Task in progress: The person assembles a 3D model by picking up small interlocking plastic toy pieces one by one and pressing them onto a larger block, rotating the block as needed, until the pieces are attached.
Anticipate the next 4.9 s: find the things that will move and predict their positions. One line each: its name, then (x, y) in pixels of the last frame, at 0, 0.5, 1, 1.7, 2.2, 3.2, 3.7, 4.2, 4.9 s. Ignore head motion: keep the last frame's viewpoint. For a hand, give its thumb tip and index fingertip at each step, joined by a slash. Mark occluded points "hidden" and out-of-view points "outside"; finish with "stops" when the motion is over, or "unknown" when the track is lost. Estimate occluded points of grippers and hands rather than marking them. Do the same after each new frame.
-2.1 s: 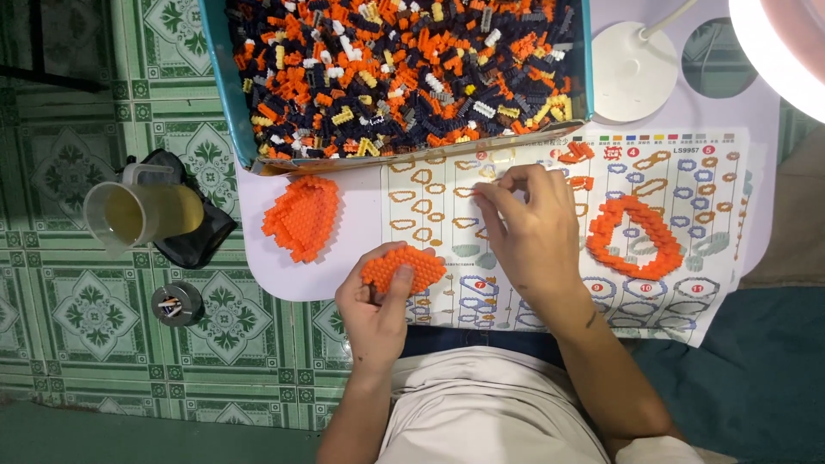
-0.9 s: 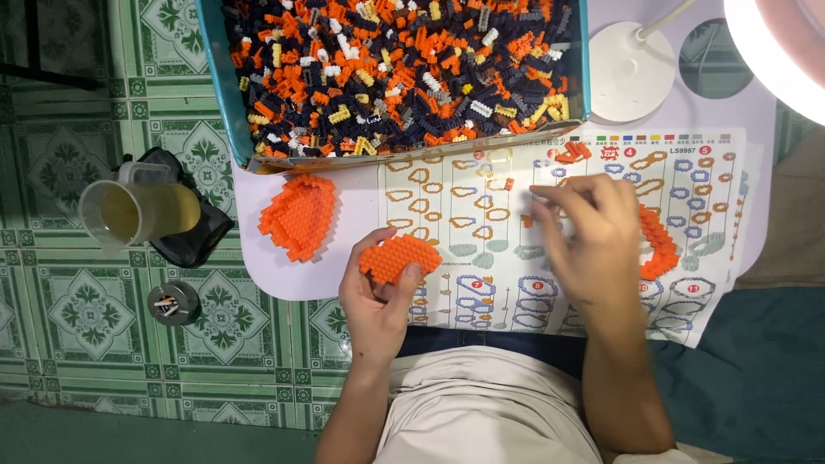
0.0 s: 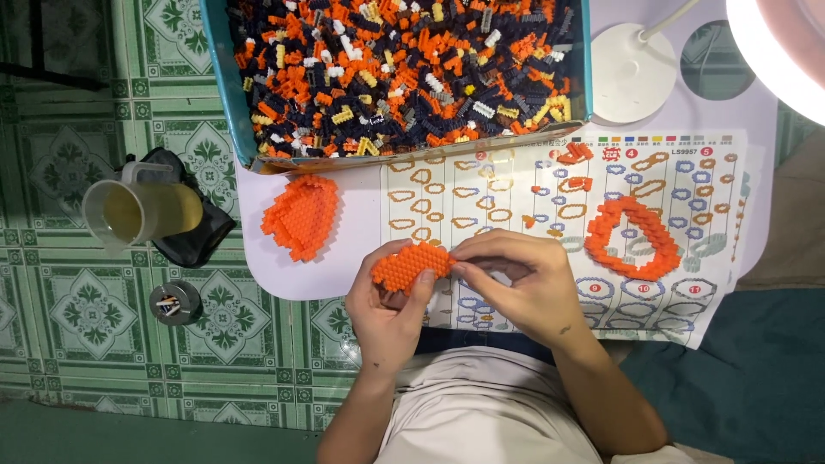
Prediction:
flat orange studded block assembly: (411, 267) (414, 268) (418, 267) (395, 311) (381, 316) (386, 297) (384, 295) (381, 294) (374, 286)
left hand: (431, 277)/(408, 247) (434, 275)/(411, 247) (438, 272)/(414, 245) (409, 320)/(392, 294) (404, 324)/(386, 303) (400, 325)/(373, 267) (403, 329)/(369, 262) (400, 326)/(364, 262) (395, 315)/(357, 257)
right hand: (461, 274)/(454, 262) (461, 273)/(455, 262) (464, 269)/(459, 254) (435, 322)/(438, 311) (420, 331)/(418, 318) (430, 318)/(422, 294) (430, 318)/(420, 295) (428, 318)/(423, 308) (565, 247)/(568, 226)

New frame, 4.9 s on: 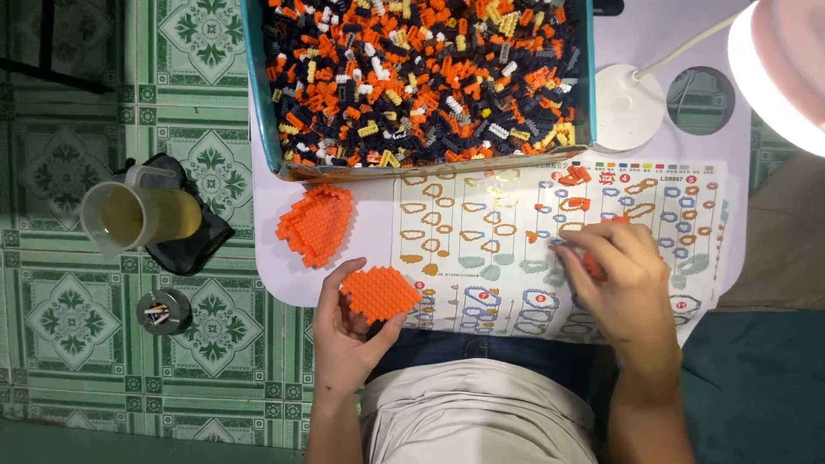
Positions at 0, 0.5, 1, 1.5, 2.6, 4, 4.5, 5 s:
flat orange studded block assembly: (379, 293) (419, 294) (435, 295) (443, 307) (388, 309) (372, 293) (374, 294) (384, 295)
small orange toy brick: hidden hidden (551, 191) (479, 289) (458, 299) hidden hidden (446, 296)
left hand: (400, 321)/(363, 264) (435, 326)/(407, 262) (443, 310)/(428, 264) (454, 322)/(441, 275) (407, 323)/(399, 299) (379, 305)/(375, 301) (381, 305)/(377, 303) (401, 315)/(389, 290)
right hand: (562, 255)/(566, 235) (579, 201)/(578, 184) (557, 201)/(552, 188) (490, 305)/(480, 273) (468, 312)/(457, 296) (449, 309)/(419, 270) (448, 305)/(419, 270) (446, 315)/(440, 289)

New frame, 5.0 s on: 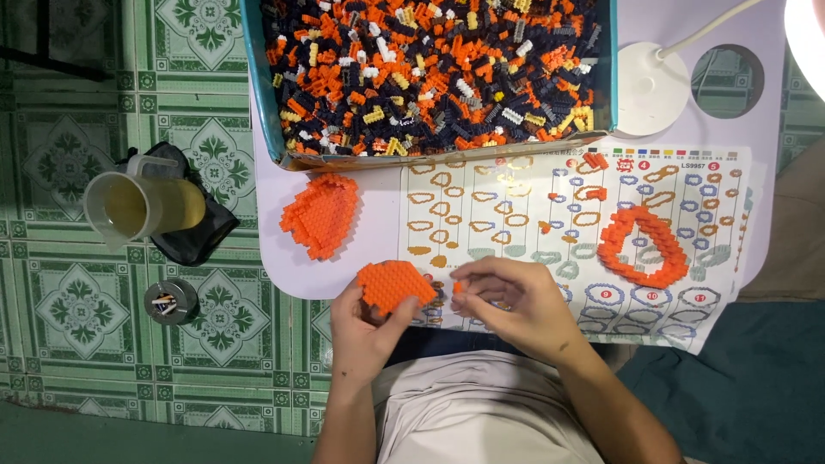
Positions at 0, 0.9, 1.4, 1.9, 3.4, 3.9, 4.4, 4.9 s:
flat orange studded block assembly: (394, 285) (419, 288) (422, 285) (423, 281) (430, 280) stops
left hand: (412, 305)/(400, 280) (439, 306)/(427, 273) (443, 299)/(433, 266) (443, 296)/(433, 264) (448, 294)/(439, 264) (450, 291)/(441, 263) stops
right hand: (459, 307)/(453, 280) (467, 301)/(455, 284) (465, 298)/(457, 278) (465, 295)/(458, 276) (473, 294)/(464, 276) stops

